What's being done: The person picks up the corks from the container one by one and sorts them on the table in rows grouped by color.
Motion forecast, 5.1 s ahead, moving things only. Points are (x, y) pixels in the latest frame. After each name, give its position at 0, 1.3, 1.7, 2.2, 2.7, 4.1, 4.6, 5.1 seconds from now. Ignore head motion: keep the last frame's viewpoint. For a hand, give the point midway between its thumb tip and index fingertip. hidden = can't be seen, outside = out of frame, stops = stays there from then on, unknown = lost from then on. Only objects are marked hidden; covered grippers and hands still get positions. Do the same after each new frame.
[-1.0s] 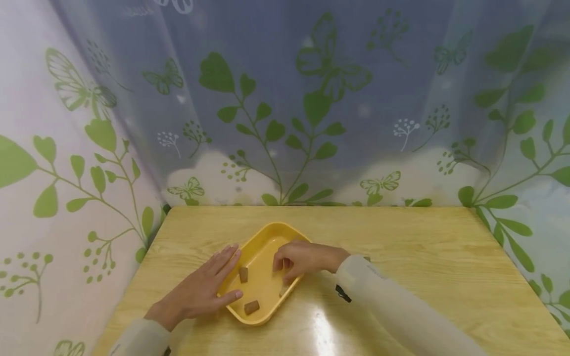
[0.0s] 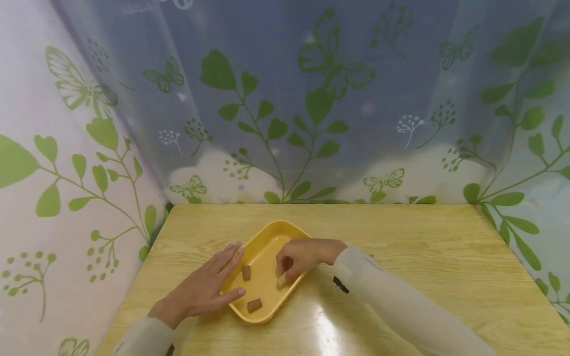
light tan cork: (281, 281) (329, 239) (351, 245) (377, 249) (383, 259) stops
right hand: (284, 273) (326, 239) (346, 243) (371, 248) (377, 255) (376, 258) (361, 236) (325, 235)

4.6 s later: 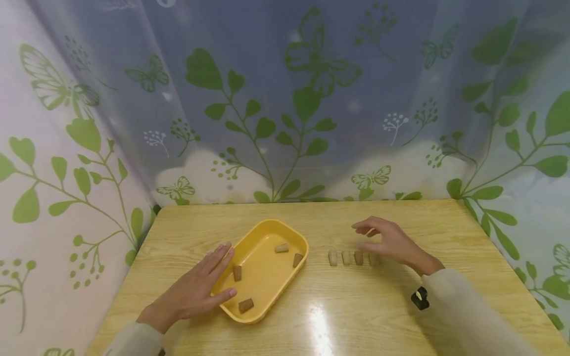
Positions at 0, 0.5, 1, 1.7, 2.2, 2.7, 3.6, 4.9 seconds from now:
light tan cork: (281, 248) (281, 248) (281, 248) (281, 248) (280, 249) (275, 247) (274, 253) (320, 265)
right hand: (350, 233) (315, 233) (299, 236) (279, 245) (280, 249) (278, 249) (274, 249) (319, 260)

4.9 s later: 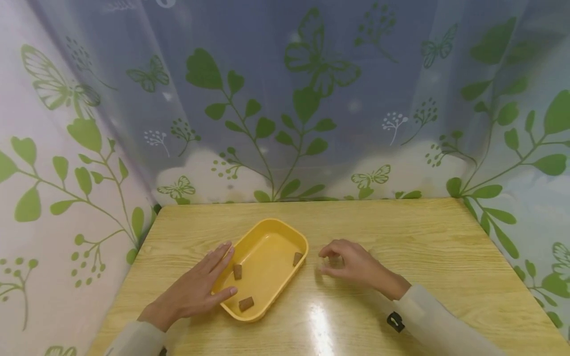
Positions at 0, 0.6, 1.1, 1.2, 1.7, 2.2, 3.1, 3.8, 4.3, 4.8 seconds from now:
light tan cork: (320, 264) (333, 275) stops
right hand: (319, 259) (331, 268) (332, 272) (332, 272) (332, 273) (332, 264) (269, 265) (244, 294) (249, 300) (245, 303)

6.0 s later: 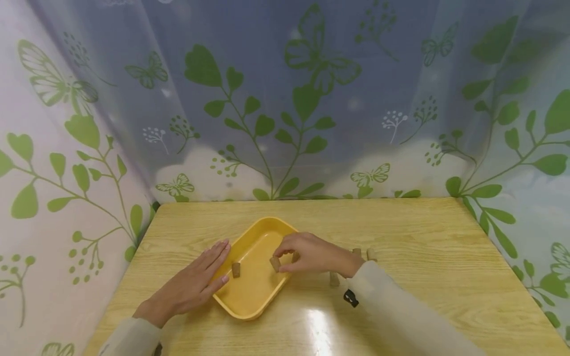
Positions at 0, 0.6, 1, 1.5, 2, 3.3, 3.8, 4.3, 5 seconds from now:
dark brown cork: (275, 263) (318, 253) (339, 259) (347, 272) (348, 277) stops
right hand: (277, 261) (317, 251) (339, 257) (346, 268) (346, 272) (345, 272) (344, 271) (339, 259) (278, 250)

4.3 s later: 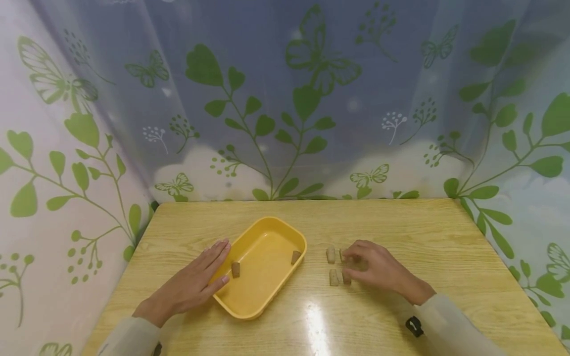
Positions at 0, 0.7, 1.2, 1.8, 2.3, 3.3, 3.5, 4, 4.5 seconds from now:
dark brown cork: (235, 269) (235, 269) (235, 269) (235, 269) (234, 271) (268, 256) (286, 250) (327, 252) (351, 258)
right hand: (339, 259) (278, 250) (252, 257) (242, 264) (241, 272) (270, 254) (287, 248) (327, 250) (349, 256)

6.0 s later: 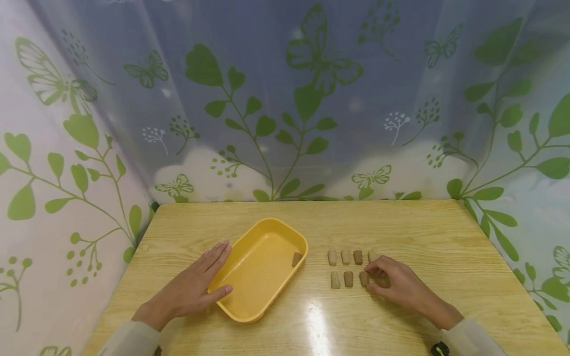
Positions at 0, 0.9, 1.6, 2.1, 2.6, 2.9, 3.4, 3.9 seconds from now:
right hand: (362, 274) (360, 274) (360, 271) (344, 252) (312, 246) (294, 246) (283, 250) (276, 254)

